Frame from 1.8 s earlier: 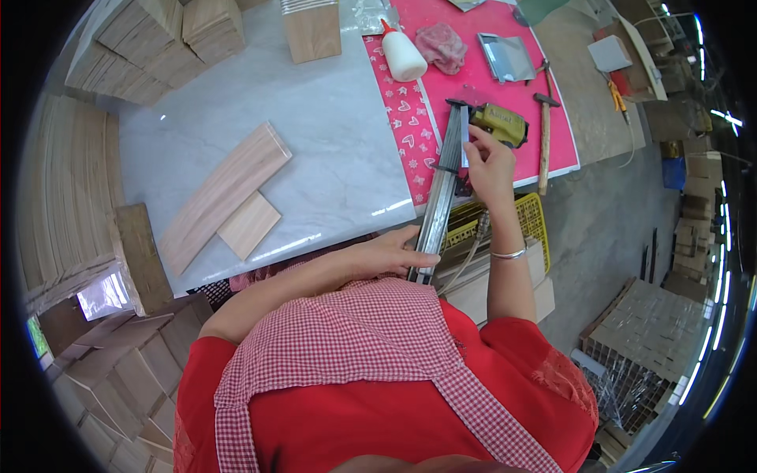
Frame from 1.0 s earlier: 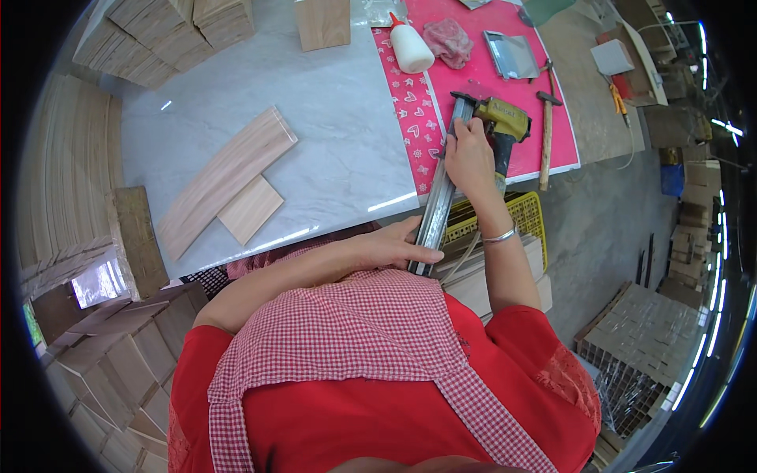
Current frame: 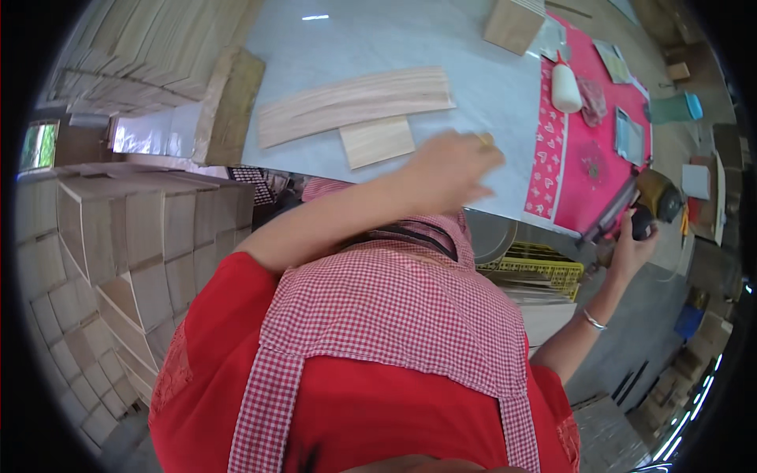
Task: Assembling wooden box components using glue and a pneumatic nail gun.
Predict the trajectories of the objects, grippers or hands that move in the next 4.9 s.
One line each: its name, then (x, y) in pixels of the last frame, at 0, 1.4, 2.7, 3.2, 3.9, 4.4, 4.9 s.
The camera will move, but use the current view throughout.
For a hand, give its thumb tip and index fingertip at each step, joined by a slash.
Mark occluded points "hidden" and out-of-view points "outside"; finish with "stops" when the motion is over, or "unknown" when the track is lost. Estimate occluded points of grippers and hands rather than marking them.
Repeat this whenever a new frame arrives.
yellow and black pneumatic nail gun: (645, 206) (592, 182) stops
long wooden board: (352, 99) (376, 43) (304, 113) (305, 114) (302, 114) stops
small square wooden panel: (377, 141) (378, 145) (452, 144) (417, 132) stops
left hand: (487, 197)/(495, 166) (482, 26)/(469, 38) (392, 155)/(422, 82) (394, 160)/(421, 88) (395, 158)/(418, 89) (393, 162)/(415, 90) (389, 162)/(413, 90)
right hand: (630, 213)/(643, 214) (389, 174)/(374, 123) (448, 175)/(467, 110) (412, 165)/(425, 99) (411, 166)/(421, 98) (408, 165)/(420, 99) (405, 141)/(404, 101)

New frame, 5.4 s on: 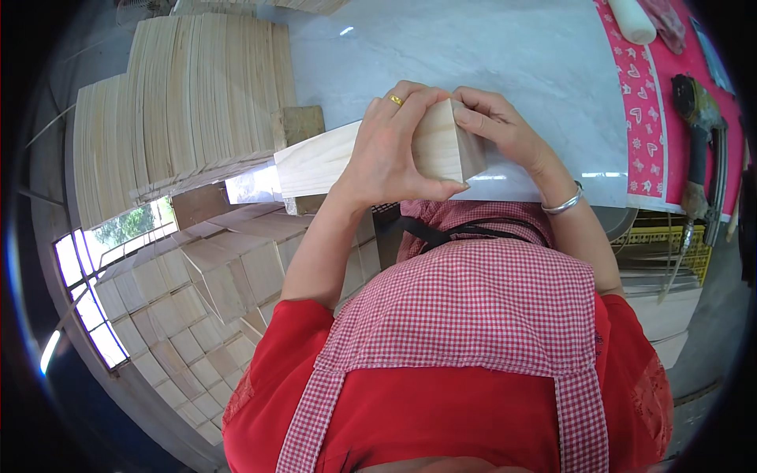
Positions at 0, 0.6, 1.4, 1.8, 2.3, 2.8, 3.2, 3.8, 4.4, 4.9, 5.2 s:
yellow and black pneumatic nail gun: (699, 130) (699, 130) (699, 130) (699, 130) (699, 130) (699, 130) (699, 130) (704, 112) (709, 103) (613, 141) (601, 139)
long wooden board: (355, 154) (355, 152) (355, 152) (353, 155) (355, 154) (355, 153) (355, 153) (352, 147) (360, 135) (364, 130) (369, 133)
small square wooden panel: (470, 144) (470, 143) (470, 145) (465, 140) (469, 138) (470, 136) (462, 146) (438, 180) (421, 205) stops
left hand: (453, 183)/(444, 98) (450, 185)/(443, 97) (450, 185)/(443, 101) (450, 181)/(441, 95) (453, 179)/(443, 95) (455, 181)/(445, 96) (456, 176)/(445, 94) (473, 157)/(458, 82) (481, 155)/(464, 73) (484, 153)/(470, 76) (485, 154)/(472, 79)
right hand: (455, 112)/(452, 125) (453, 111)/(455, 126) (452, 111)/(446, 127) (470, 168)/(456, 90) (465, 176)/(450, 97) (465, 172)/(452, 92) (464, 212)/(465, 136) (701, 142)/(721, 142) (700, 143)/(710, 140) (609, 204)/(600, 141) (592, 201)/(582, 139)

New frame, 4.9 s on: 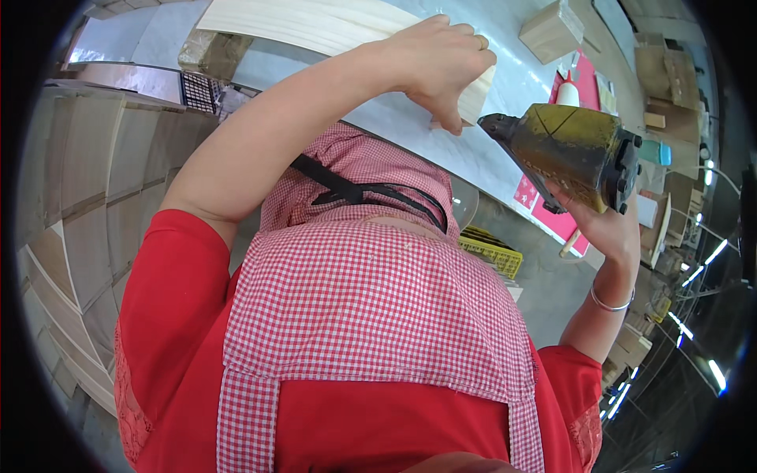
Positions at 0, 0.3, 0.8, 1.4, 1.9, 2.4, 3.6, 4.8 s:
yellow and black pneumatic nail gun: (568, 160) (562, 152) (574, 135) (574, 92) (606, 134) (570, 179) (572, 185) (572, 185)
long wooden board: (349, 26) (348, 32) (348, 34) (346, 38) (357, 34) outside (408, 45) (418, 41)
small square wooden panel: (436, 123) (432, 121) hidden hidden (465, 105) hidden (290, 22) hidden
small square wooden panel: hidden hidden hidden hidden hidden hidden (568, 135) (474, 103)
left hand: (446, 117)/(481, 63) (448, 119)/(482, 65) (451, 118)/(469, 62) (451, 124)/(466, 68) (437, 74)/(432, 28) outside (530, 158)/(556, 124) (482, 128)/(518, 76)
right hand: (557, 190)/(566, 156) (552, 185)/(560, 149) (559, 168)/(574, 143) (563, 125)/(569, 96) (587, 155)/(597, 142) (552, 196)/(575, 186) (545, 143)/(574, 114) (452, 115)/(491, 91)

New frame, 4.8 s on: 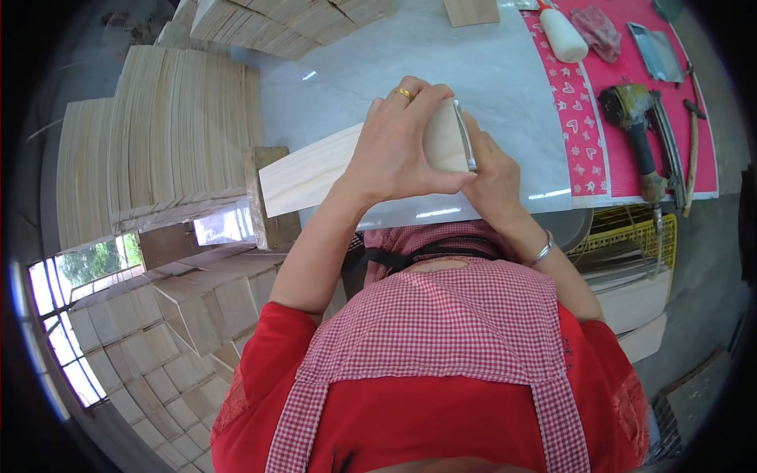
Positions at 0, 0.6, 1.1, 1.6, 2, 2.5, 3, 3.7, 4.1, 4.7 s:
right hand: (461, 159)/(468, 112) (461, 161)/(468, 115) (461, 162)/(467, 114) (460, 162)/(466, 116) (458, 160)/(467, 114) (455, 102)/(444, 112) (446, 106)/(436, 120) (490, 186)/(469, 144) (487, 193)/(479, 161) (469, 179)/(471, 159)

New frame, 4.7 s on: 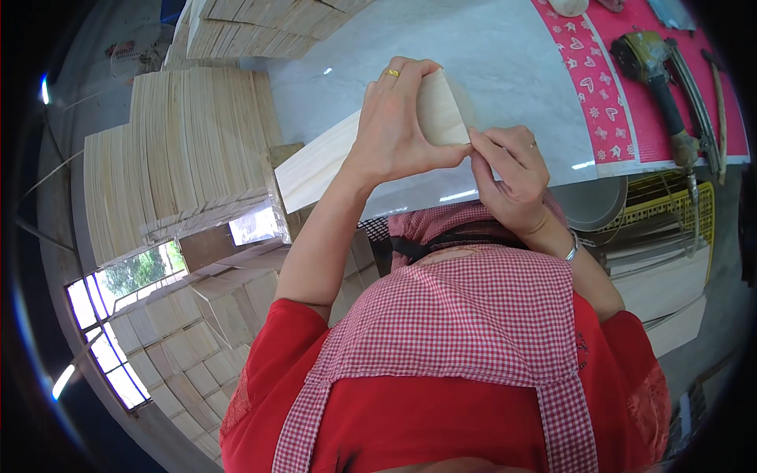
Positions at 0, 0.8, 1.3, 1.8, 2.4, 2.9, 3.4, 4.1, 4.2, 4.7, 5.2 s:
yellow and black pneumatic nail gun: (655, 79) (655, 79) (655, 79) (653, 55) (536, 120) (511, 110) (449, 68) (409, 58) (404, 61) (455, 16) (652, 67)
long wooden board: (352, 143) (352, 143) (362, 149) (366, 135) (365, 131) (364, 133) (365, 135) (366, 138) (367, 139) (356, 141) (421, 146)
small square wooden panel: hidden hidden hidden (313, 205) (312, 205) (313, 205) (313, 205) (313, 205) (314, 206) (311, 207) (316, 163)
small square wooden panel: (461, 109) (468, 113) hidden hidden (472, 145) (470, 147) hidden hidden hidden (467, 142) (488, 86)
left hand: (458, 143)/(437, 72) (459, 143)/(438, 72) (467, 142)/(438, 72) (482, 127)/(451, 56) (486, 128)/(455, 56) (487, 128)/(457, 57) (487, 130)/(439, 79) (488, 133)/(444, 80) (488, 136)/(445, 81) (444, 114)/(396, 72) (457, 163)/(453, 152)
right hand: (478, 153)/(472, 131) (462, 175)/(460, 91) (633, 117)/(633, 118) (662, 84)/(673, 59) (586, 146)/(587, 87) (589, 131)/(562, 65) (551, 85)/(541, 29) (522, 45)/(511, 1) (521, 46)/outside (562, 17)/outside (670, 102)/(678, 68)

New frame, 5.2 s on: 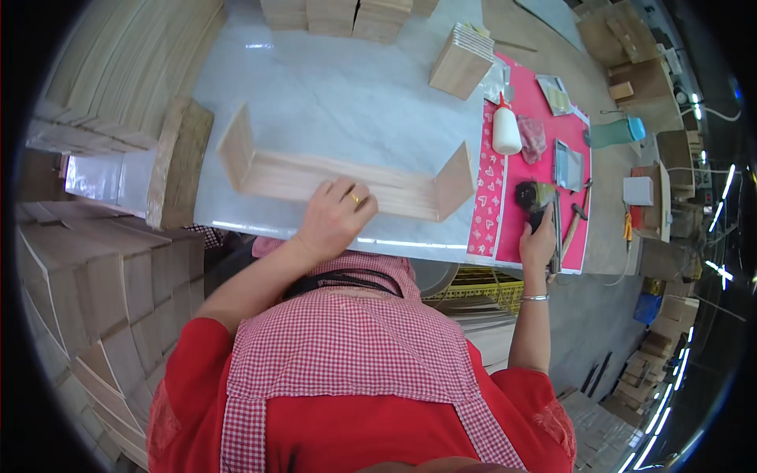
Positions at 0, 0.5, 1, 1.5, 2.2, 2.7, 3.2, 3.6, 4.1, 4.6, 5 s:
long wooden board: (341, 186) (326, 177) stops
small square wooden panel: (237, 147) (233, 174) stops
small square wooden panel: (454, 181) (429, 188) stops
white glue bottle with red nozzle: (506, 129) (510, 124) (564, 160) (320, 184) (261, 197) (281, 139) (422, 165) (513, 235) (511, 216) (517, 196) (509, 135)
left hand: (366, 214)/(367, 203) (369, 210)/(373, 165) (345, 159)/(350, 130) (394, 208)/(390, 161) (397, 204)/(397, 161) (399, 203)/(393, 162) (363, 194)/(365, 148) (346, 191)/(351, 143) unknown
right hand: (528, 225)/(547, 208) (494, 123)/(523, 128) (571, 157)/(580, 157) (355, 175)/(387, 128) (308, 198)/(323, 135) (314, 140)/(340, 91) (469, 163)/(498, 129) (531, 237)/(550, 209) (513, 214)/(540, 192) (517, 197)/(542, 180) (505, 133)/(521, 144)

